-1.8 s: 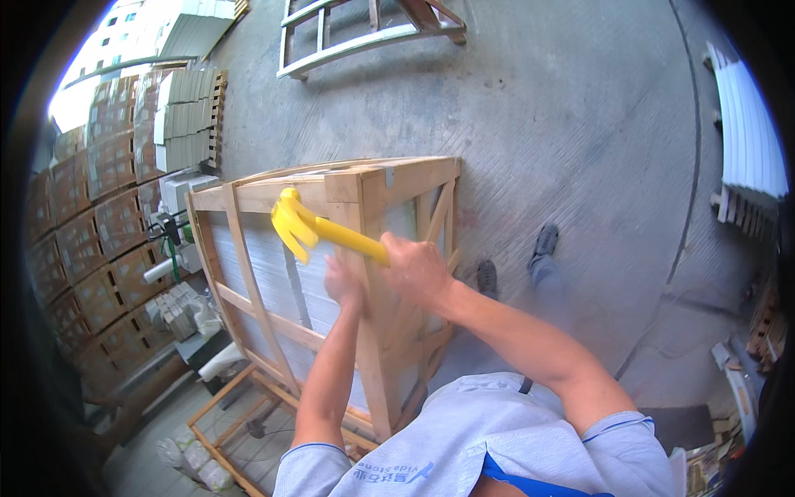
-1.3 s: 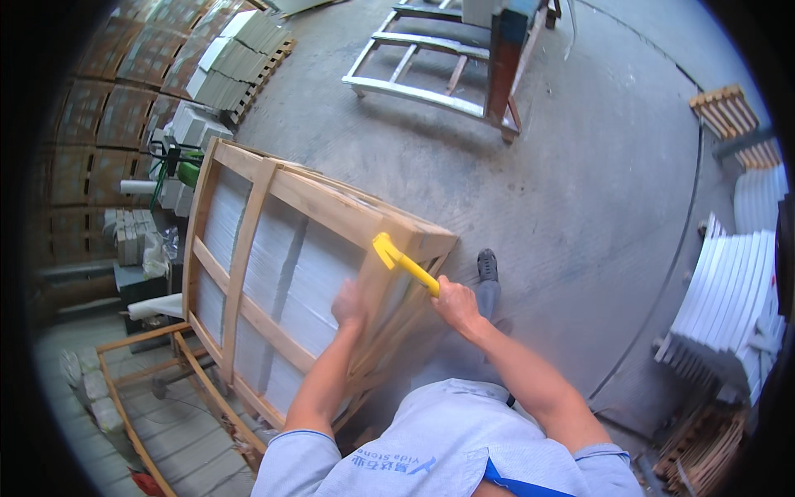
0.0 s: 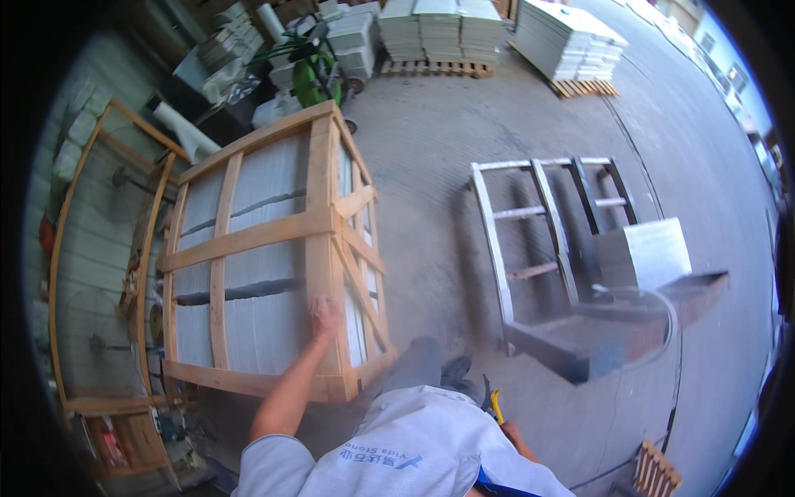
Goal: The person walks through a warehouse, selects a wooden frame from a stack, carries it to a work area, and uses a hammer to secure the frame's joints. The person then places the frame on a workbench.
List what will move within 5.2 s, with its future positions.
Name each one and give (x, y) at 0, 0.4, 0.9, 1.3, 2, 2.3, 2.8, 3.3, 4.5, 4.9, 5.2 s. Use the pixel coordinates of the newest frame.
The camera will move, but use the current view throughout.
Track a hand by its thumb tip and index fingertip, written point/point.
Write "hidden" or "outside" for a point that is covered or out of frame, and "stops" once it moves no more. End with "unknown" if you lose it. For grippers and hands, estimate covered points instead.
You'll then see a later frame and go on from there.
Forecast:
yellow claw hammer with black grip: (498, 411) (506, 334) (509, 242) (456, 114) (345, 96) (345, 87) (340, 70) (327, 71) (334, 95) (331, 87) (327, 79)
left hand: (333, 298)/(329, 301) (324, 204)/(321, 210) (314, 144)/(310, 156) (315, 150)/(314, 163) (316, 161)/(315, 170) (313, 157)/(311, 166) (309, 158)/(310, 172) (311, 159)/(310, 169) (312, 147)/(319, 157) (312, 148)/(319, 158) (323, 153)/(325, 159)
right hand: (495, 427)/(500, 429) (505, 353)/(509, 360) (511, 266)/(517, 274) (471, 138)/(478, 142) (368, 110)/(372, 109) (370, 100)/(375, 103) (354, 80)/(360, 82) (347, 70)/(346, 73) (357, 104)/(360, 102) (353, 98)/(355, 94) (347, 90)/(349, 87)

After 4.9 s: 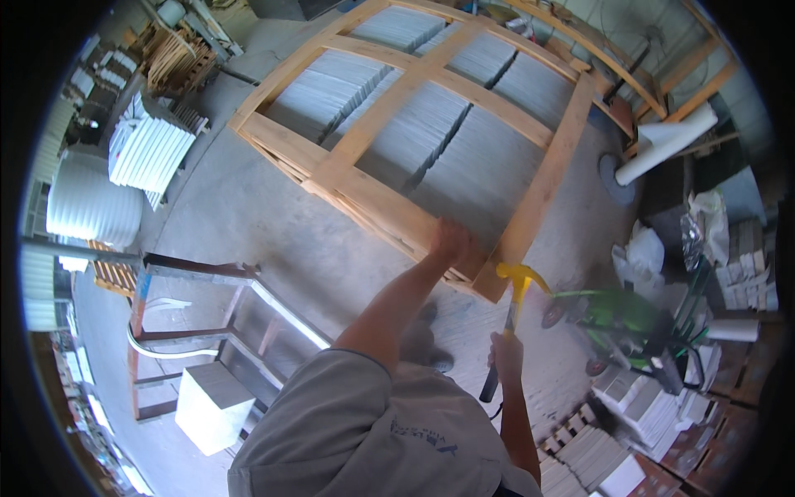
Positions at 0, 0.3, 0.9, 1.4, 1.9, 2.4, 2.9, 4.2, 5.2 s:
yellow claw hammer with black grip: (511, 317) (519, 320) (550, 207) (561, 178) (568, 159) stops
left hand: (474, 236)/(461, 237) (470, 248)/(464, 246) (473, 241)/(460, 244) (467, 242)/(458, 244) (465, 245)/(453, 245) (478, 239)/(467, 222) (359, 400)/(357, 403) (374, 400)/(378, 401) (268, 336)/(275, 341)
right hand: (495, 335)/(497, 342) (505, 335)/(508, 342) (529, 231)/(529, 240) (547, 194)/(549, 207) (549, 247)/(547, 255) (536, 360)/(539, 359) (511, 365)/(516, 364) (470, 310)/(473, 313) (381, 291)/(386, 296)

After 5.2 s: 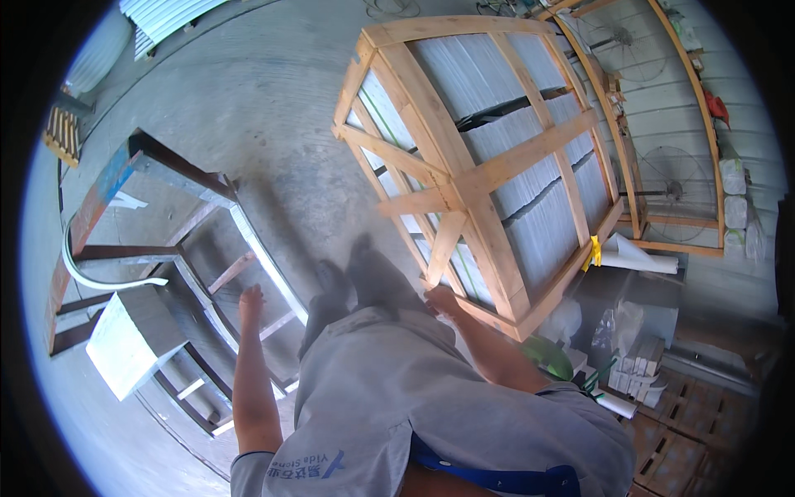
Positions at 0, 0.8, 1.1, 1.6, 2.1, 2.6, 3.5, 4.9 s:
left hand: (257, 290)/(261, 297) (236, 205)/(236, 210) (215, 146)/(213, 155) (235, 71)/(231, 76) (260, 27)/(255, 32) outside outside outside
right hand: (425, 294)/(426, 300) (361, 145)/(362, 153) (344, 127)/(346, 134) (318, 149)/(317, 151) (372, 34)/(369, 36) (367, 37)/(364, 40) (453, 39)/(450, 38) outside

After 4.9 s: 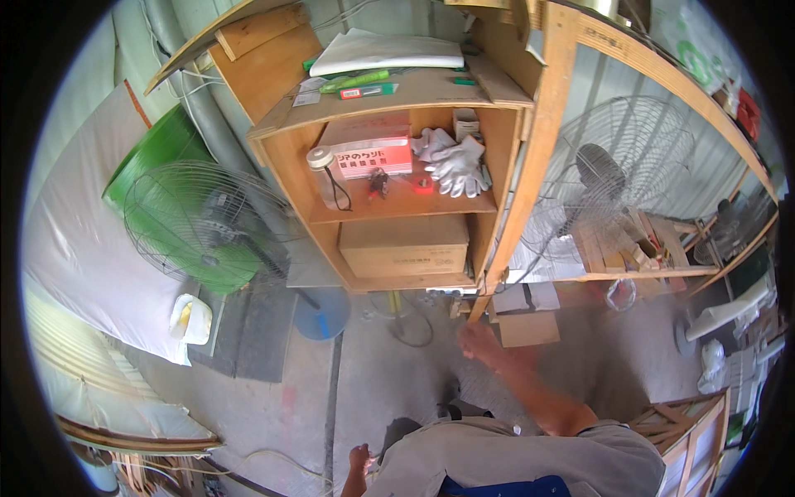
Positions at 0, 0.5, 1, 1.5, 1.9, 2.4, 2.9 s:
flat black phone-like slab: hidden hidden hidden hidden hidden (417, 174) (480, 350)
left hand: (367, 446)/(370, 452) (364, 417)/(362, 420) (330, 370)/(332, 375) (339, 373)/(341, 379) (338, 374)/(338, 377) (349, 366)/(348, 368) (448, 333)/(456, 349)
right hand: (463, 342)/(466, 347) (397, 183)/(401, 179) (388, 130)/(394, 124) (384, 152)/(391, 142) (379, 148)/(385, 136) (419, 204)/(436, 173) (467, 355)/(478, 352)

